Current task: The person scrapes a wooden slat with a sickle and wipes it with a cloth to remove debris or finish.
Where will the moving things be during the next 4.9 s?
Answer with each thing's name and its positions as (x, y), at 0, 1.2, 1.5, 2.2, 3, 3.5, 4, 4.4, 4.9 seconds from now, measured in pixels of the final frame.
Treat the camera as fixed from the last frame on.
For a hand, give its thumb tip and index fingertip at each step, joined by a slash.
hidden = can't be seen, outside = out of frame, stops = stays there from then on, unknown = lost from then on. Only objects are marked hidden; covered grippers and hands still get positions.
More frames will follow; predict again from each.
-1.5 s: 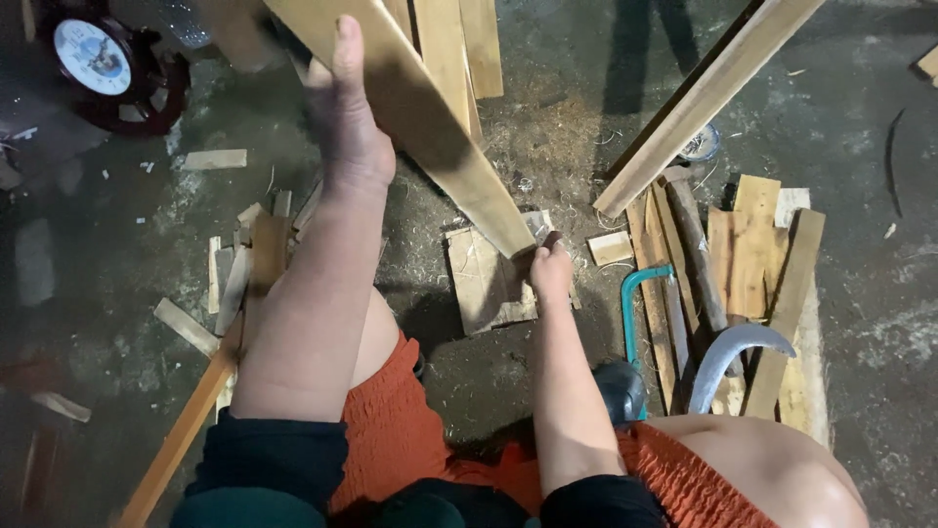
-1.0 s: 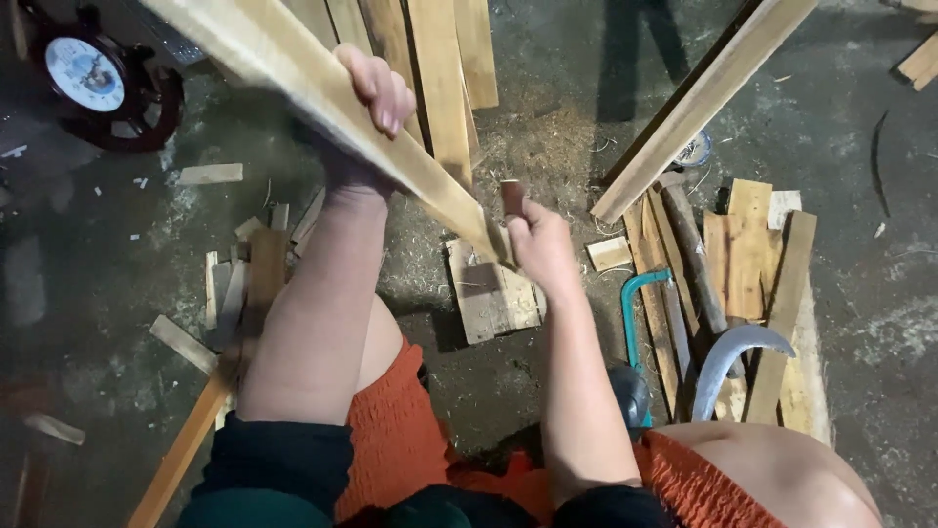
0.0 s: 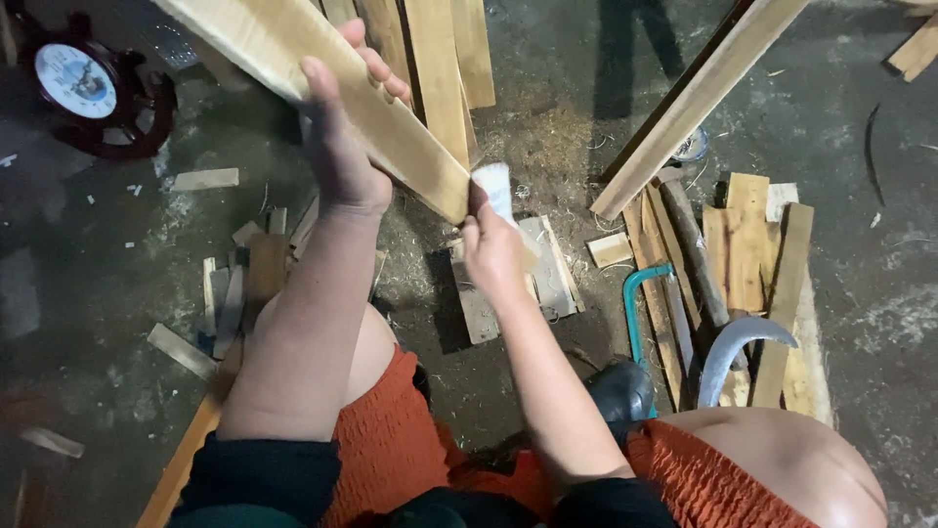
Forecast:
long pale wooden slat: (374, 120) (395, 129) (413, 133) (420, 135) (395, 148) (389, 140) (388, 135) (397, 130) (391, 127)
white-backed brown sandpaper piece: (491, 194) (549, 227) (530, 212) (514, 199) (543, 234) (517, 210) (529, 263) (498, 204) (477, 183)
left hand: (309, 76)/(354, 25) (320, 85)/(395, 38) (355, 72)/(399, 46) (353, 57)/(392, 63) (352, 62)/(296, 71) (346, 59)/(294, 68) (341, 61)/(357, 56) (353, 64)/(383, 52) (338, 63)/(373, 48)
right hand: (476, 223)/(474, 222) (529, 246)/(533, 227) (508, 235)/(518, 205) (498, 233)/(500, 203) (516, 249)/(529, 224) (496, 239)/(504, 208) (528, 274)/(531, 270) (495, 238)/(488, 219) (469, 239)/(467, 185)

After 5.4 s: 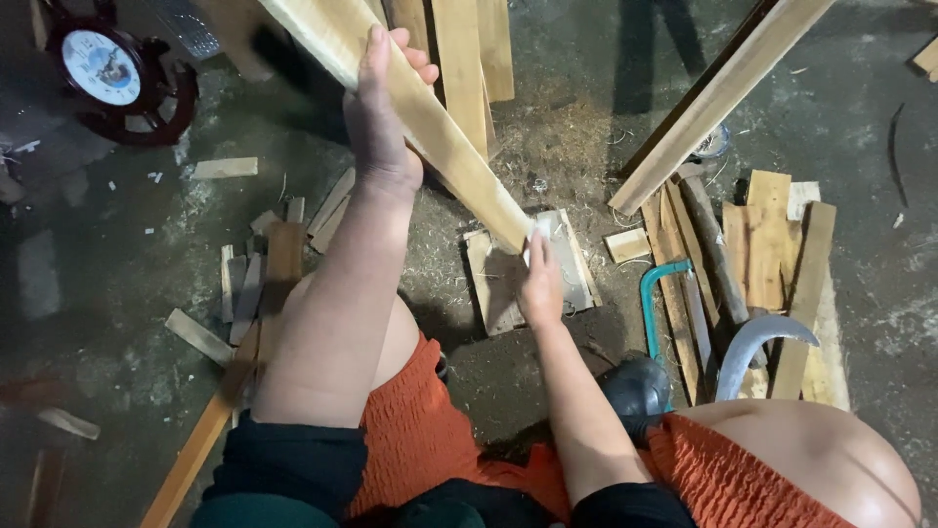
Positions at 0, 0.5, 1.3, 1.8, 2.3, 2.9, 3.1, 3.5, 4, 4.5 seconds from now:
long pale wooden slat: (419, 117) (426, 113) (430, 119) (425, 107) (420, 107) (420, 99) (416, 85) (386, 71) (393, 97) (472, 75)
white-backed brown sandpaper piece: (535, 238) (534, 230) (547, 247) (548, 247) (548, 248) (548, 247) (548, 244) (548, 254) (551, 271) (564, 230)
left hand: (377, 42)/(406, 35) (392, 40)/(421, 31) (399, 46)/(427, 34) (410, 42)/(431, 46) (413, 48)/(428, 30) (414, 47)/(423, 28) (413, 40)/(422, 25) (414, 52)/(421, 38) (432, 73)/(439, 74) (520, 95)/(520, 79)
right hand: (524, 276)/(534, 230) (527, 257)/(531, 226) (544, 279)/(548, 244) (530, 280)/(550, 253) (536, 284)/(549, 254) (534, 280)/(546, 254) (533, 281)/(547, 254) (542, 296)/(548, 264) (552, 310)/(554, 277) (557, 255)/(572, 235)

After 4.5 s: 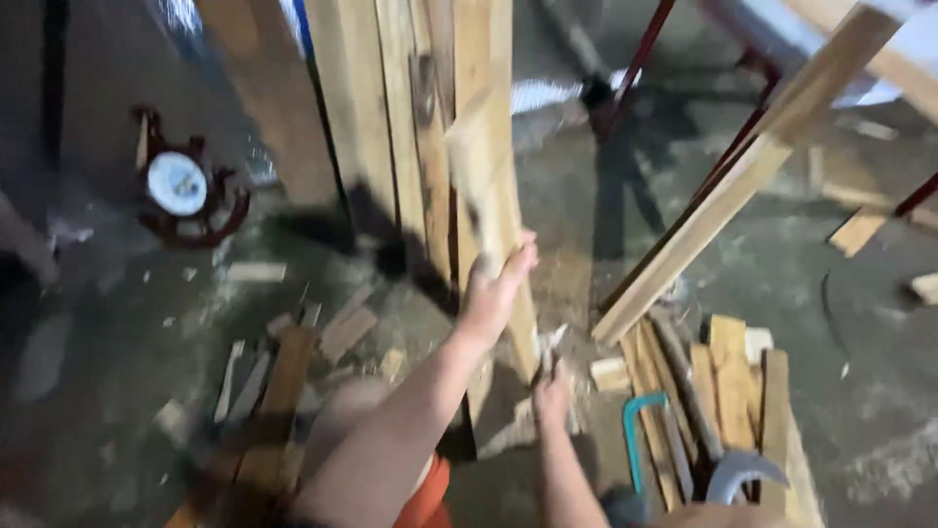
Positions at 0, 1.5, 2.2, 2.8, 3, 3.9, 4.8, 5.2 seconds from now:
long pale wooden slat: (495, 227) (447, 220) (434, 226) (423, 235) (435, 233) (451, 207) (448, 215) (456, 215)
white-backed brown sandpaper piece: (551, 345) (541, 353) (533, 351) (534, 346) (498, 300) (503, 284) (532, 323) (518, 299)
left hand: (532, 245)/(529, 232) (455, 206)/(476, 196) (426, 194)/(444, 192) (403, 194)/(415, 193) (427, 195)/(437, 194) (485, 228)/(488, 214) (468, 215)/(482, 205) (473, 215)/(484, 197)
right hand: (545, 368)/(558, 349) (531, 370)/(536, 344) (525, 363)/(528, 343) (542, 385)/(533, 351) (508, 337)/(499, 310) (488, 321)/(492, 276) (532, 341)/(533, 314) (513, 316)/(522, 288)

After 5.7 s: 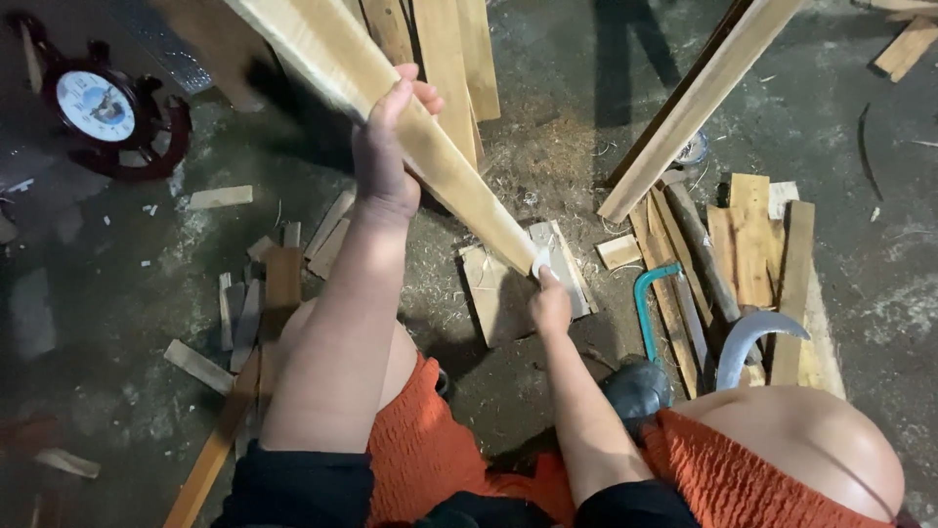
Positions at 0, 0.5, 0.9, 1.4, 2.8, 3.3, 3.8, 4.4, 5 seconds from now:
long pale wooden slat: (403, 125) (402, 125) (402, 129) (415, 110) (503, 98) (498, 112) (465, 83) (417, 104) (397, 92)
white-backed brown sandpaper piece: (541, 264) (515, 235) (511, 226) (535, 233) (538, 222) (541, 190) (534, 188) (525, 186) (515, 170)
left hand: (405, 88)/(413, 65) (383, 78)/(400, 77) (388, 83)/(411, 90) (436, 99)/(450, 82) (560, 176)/(505, 118) unknown
right hand: (539, 290)/(538, 269) (511, 261)/(507, 232) (515, 259)/(511, 229) (532, 253)/(534, 225) (520, 218)/(540, 187) (525, 219)/(534, 190) (529, 225)/(535, 186) (510, 230)/(514, 187) (505, 211)/(503, 166)

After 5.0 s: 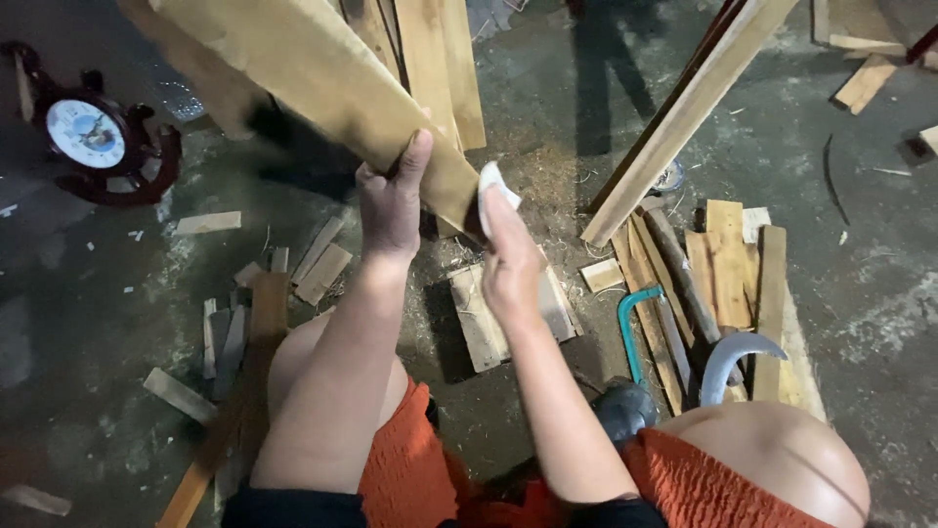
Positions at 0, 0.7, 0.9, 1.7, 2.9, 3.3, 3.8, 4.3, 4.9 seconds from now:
long pale wooden slat: (381, 120) (370, 120) (347, 135) (337, 134) (315, 147) (312, 149) (312, 145) (349, 151) (379, 147)
white-backed brown sandpaper piece: (495, 192) (482, 207) (526, 264) (509, 241) (516, 240) (516, 240) (500, 230) (518, 228) (510, 226)
left hand: (425, 141)/(413, 138) (395, 123)/(402, 117) (363, 129)/(383, 120) (345, 132)/(372, 120) (333, 133)/(369, 156) (362, 133)/(317, 143) (368, 132)/(323, 142) (393, 134)/(354, 128) (416, 147)/(384, 110)
right hand: (487, 231)/(484, 188) (475, 238)/(465, 200) (526, 279)/(524, 265) (508, 262)/(502, 238) (516, 253)/(515, 234) (517, 251)/(511, 231) (485, 259)/(491, 227) (523, 255)/(528, 219) (493, 250)/(496, 238)

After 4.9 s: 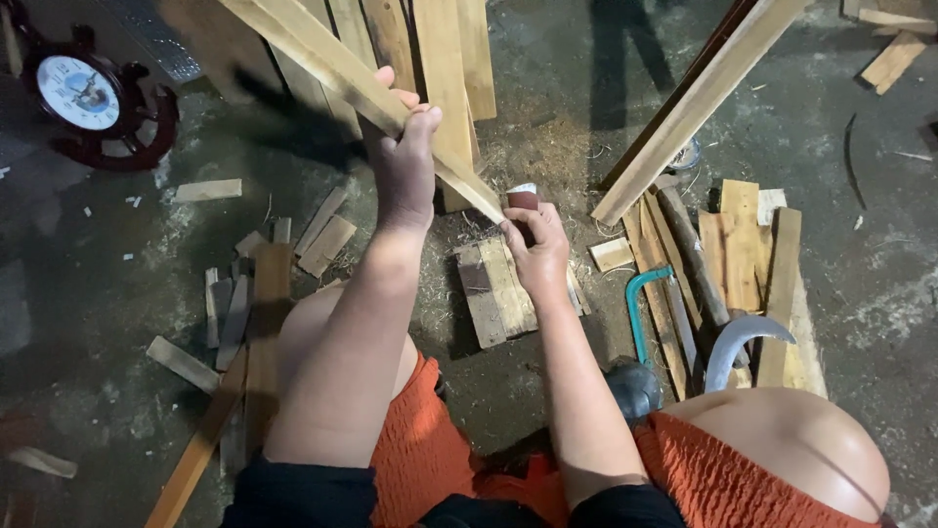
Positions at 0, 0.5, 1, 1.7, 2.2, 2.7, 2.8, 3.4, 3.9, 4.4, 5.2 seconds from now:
long pale wooden slat: (388, 114) (388, 113) (386, 113) (386, 112) (399, 114) (398, 116) (397, 117) (372, 113) (401, 115) (422, 119) (403, 92)
white-backed brown sandpaper piece: (522, 202) (524, 206) (524, 204) (527, 204) (528, 203) (541, 205) (541, 205) (560, 283) (513, 298) stops
left hand: (427, 115)/(393, 74) (428, 112)/(397, 73) (426, 114)/(397, 73) (426, 108)/(396, 82) (441, 112)/(433, 107) (444, 121)/(408, 89) (443, 129)/(415, 90) (405, 94)/(391, 105) (415, 97)/(386, 100) (480, 118)/(422, 90) (482, 91)/(395, 77)
right hand: (503, 227)/(506, 216) (510, 224)/(513, 224) (513, 223)/(514, 223) (514, 225)/(515, 216) (515, 226)/(520, 222) (520, 227)/(529, 219) (521, 227)/(527, 222) (562, 262)/(571, 275) (571, 274)/(574, 211) (698, 387)/(694, 401) (627, 330)/(642, 293)

